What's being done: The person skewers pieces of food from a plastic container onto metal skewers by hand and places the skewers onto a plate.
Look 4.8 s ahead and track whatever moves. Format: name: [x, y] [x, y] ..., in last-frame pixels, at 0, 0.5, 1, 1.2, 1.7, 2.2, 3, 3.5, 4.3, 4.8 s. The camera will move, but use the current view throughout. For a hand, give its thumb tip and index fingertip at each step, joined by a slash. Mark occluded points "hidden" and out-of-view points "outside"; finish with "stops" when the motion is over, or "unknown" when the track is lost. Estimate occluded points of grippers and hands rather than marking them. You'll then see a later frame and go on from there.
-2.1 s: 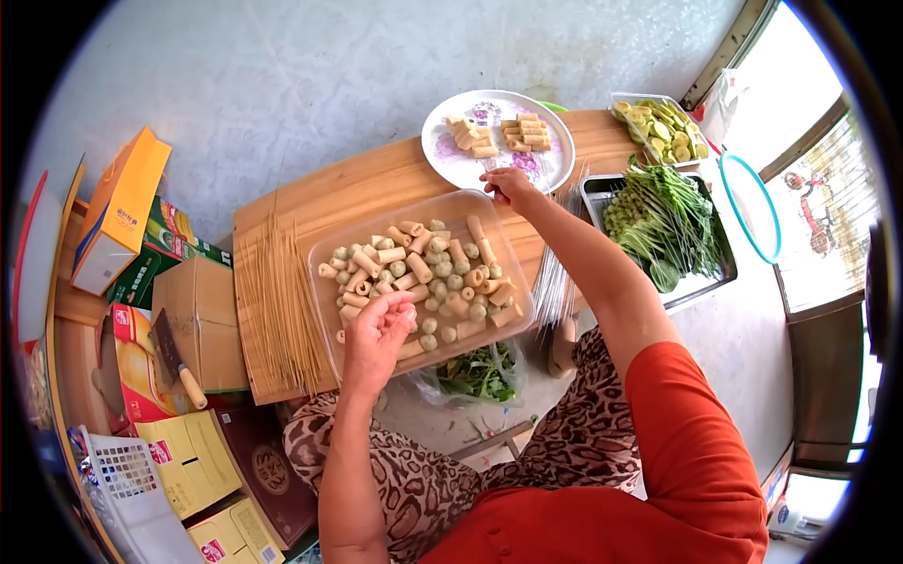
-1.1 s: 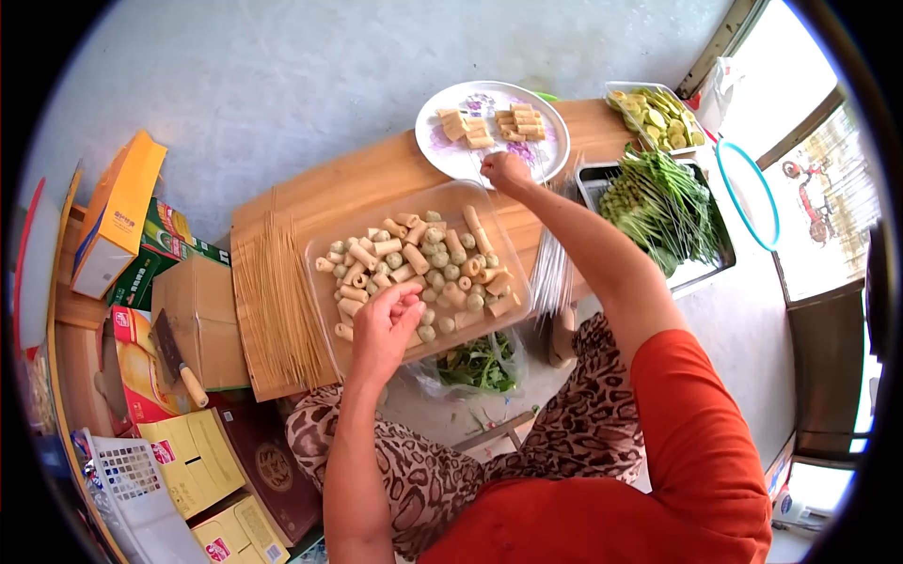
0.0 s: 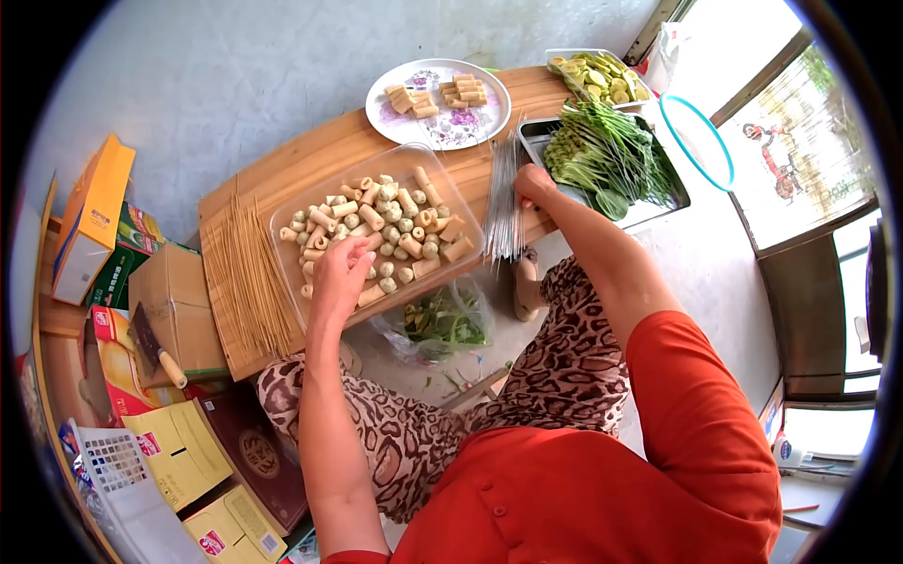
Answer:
metal skewer: hidden hidden hidden hidden hidden [512, 200] [478, 298] [488, 273] [524, 233] [521, 221]
left hand: [371, 255]/[366, 244] [358, 274]/[354, 265] [338, 300]/[338, 292] [333, 300]/[332, 293] [360, 303]/[360, 292] [373, 311]/[371, 297] [374, 309]/[374, 297] [371, 316]/[369, 303] [377, 300]/[377, 293] [450, 233]/[447, 219]
right hand: [518, 181]/[519, 197] [525, 176]/[527, 188] [521, 173]/[517, 179] [511, 158]/[511, 161] [508, 181]/[504, 189] [508, 183]/[506, 196] [495, 301]/[494, 308] [505, 283]/[503, 288] [512, 198]/[497, 206] [509, 189]/[494, 198]

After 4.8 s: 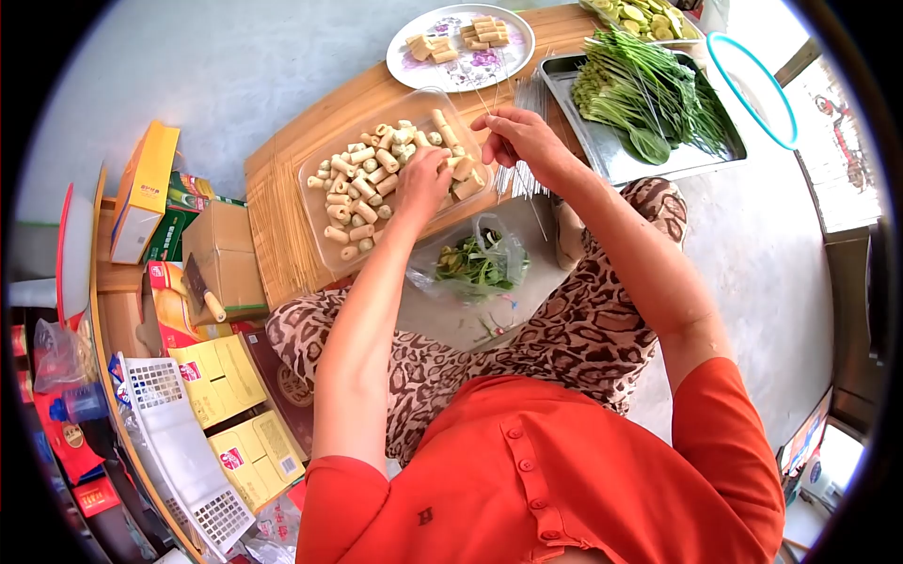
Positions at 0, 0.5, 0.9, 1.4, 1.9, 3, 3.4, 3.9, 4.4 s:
metal skewer: [508, 152] [498, 152] [492, 157] [414, 198] [403, 207] [405, 206] [416, 200] [426, 180] [413, 203]
tube-shaped food piece: hidden [452, 184] [436, 181] [348, 177] [351, 177] [363, 177] [390, 179] [398, 164] [393, 191]
tube-shaped food piece: hidden hidden hidden hidden hidden hidden hidden [386, 188] [359, 172]
left hand: [450, 170]/[448, 156] [460, 176]/[457, 164] [436, 184]/[435, 174] [338, 172]/[343, 167] [339, 175]/[346, 172] [351, 173]/[358, 170] [373, 172]/[386, 170] [404, 199]/[401, 191] [347, 175]/[349, 172]
right hand: [489, 119]/[476, 130] [482, 121]/[470, 133] [477, 133]/[466, 146] [425, 194]/[417, 206] [412, 206]/[407, 218] [408, 203]/[403, 216] [411, 190]/[407, 203] [419, 175]/[414, 189] [418, 199]/[415, 214]

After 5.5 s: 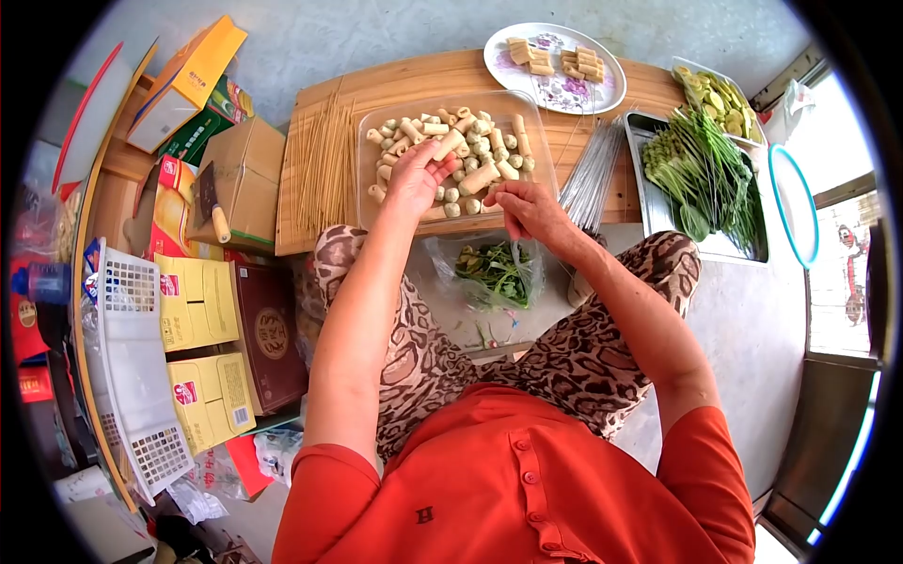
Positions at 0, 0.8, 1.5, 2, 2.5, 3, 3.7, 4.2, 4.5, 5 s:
metal skewer: [495, 196] [491, 187] [520, 159] [527, 170] [494, 198] [492, 196] [491, 196] [494, 192] [506, 174] [524, 167]
tube-shaped food piece: [478, 179] [473, 164] [508, 136] [513, 147] [478, 181] [477, 180] [476, 178] [478, 172] [492, 155] [513, 146]
tube-shaped food piece: [446, 145] [463, 150] [504, 120] [506, 133] [467, 170] [466, 168] [465, 166] [468, 159] [482, 143] [505, 133]
tube-shaped food piece: hidden hidden [474, 174] [480, 173] [437, 140] [433, 138] [438, 141] [456, 147] [472, 131] [498, 120]
left hand: [434, 141]/[439, 140] [454, 148]/[451, 144] [479, 165]/[478, 164] [475, 168]/[476, 160] [426, 141]/[427, 137] [421, 139]/[424, 136] [430, 141]/[430, 140] [448, 148]/[445, 146] [447, 140]/[452, 144] [486, 185]/[501, 165]
right hand: [501, 196]/[490, 207] [495, 189]/[487, 199] [525, 164]/[513, 171] [533, 175]/[522, 184] [507, 204]/[500, 216] [505, 202]/[497, 214] [503, 200]/[494, 212] [502, 195]/[494, 207] [515, 181]/[504, 192] [533, 172]/[521, 182]

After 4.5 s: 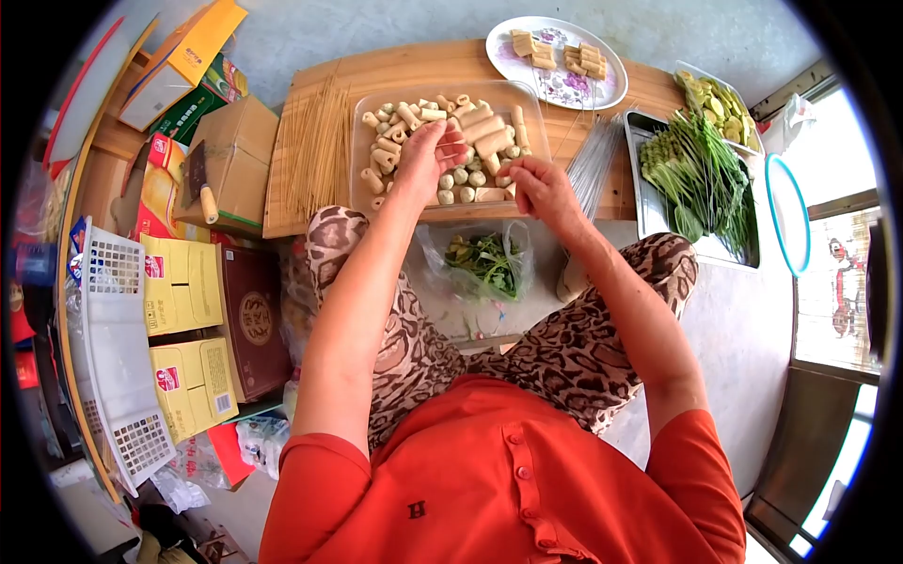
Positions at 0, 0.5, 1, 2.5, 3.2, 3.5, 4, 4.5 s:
metal skewer: [506, 162] [526, 157] [515, 168] [491, 181] [486, 179] stops
tube-shaped food piece: [494, 142] [515, 135] [502, 151] [478, 168] [473, 165] stops
tube-shaped food piece: [484, 130] [509, 121] [490, 138] [464, 156] [460, 153] stops
tube-shaped food piece: [476, 117] [502, 108] [482, 127] [453, 145] [450, 140] stops
tube-shaped food piece: hidden [492, 154] [453, 127] [436, 125] stops
left hand: [448, 126]/[452, 130] [483, 174]/[500, 154] [448, 127]/[450, 128] [426, 123]/[430, 126] [428, 125]/[431, 127] [435, 127]/[439, 127] stops
right hand: [515, 170]/[504, 181] [535, 162]/[521, 172] [525, 176]/[514, 188] [506, 193]/[499, 203] [501, 190]/[493, 200] [497, 186]/[489, 197] [495, 183]/[487, 195] [492, 181]/[483, 193]

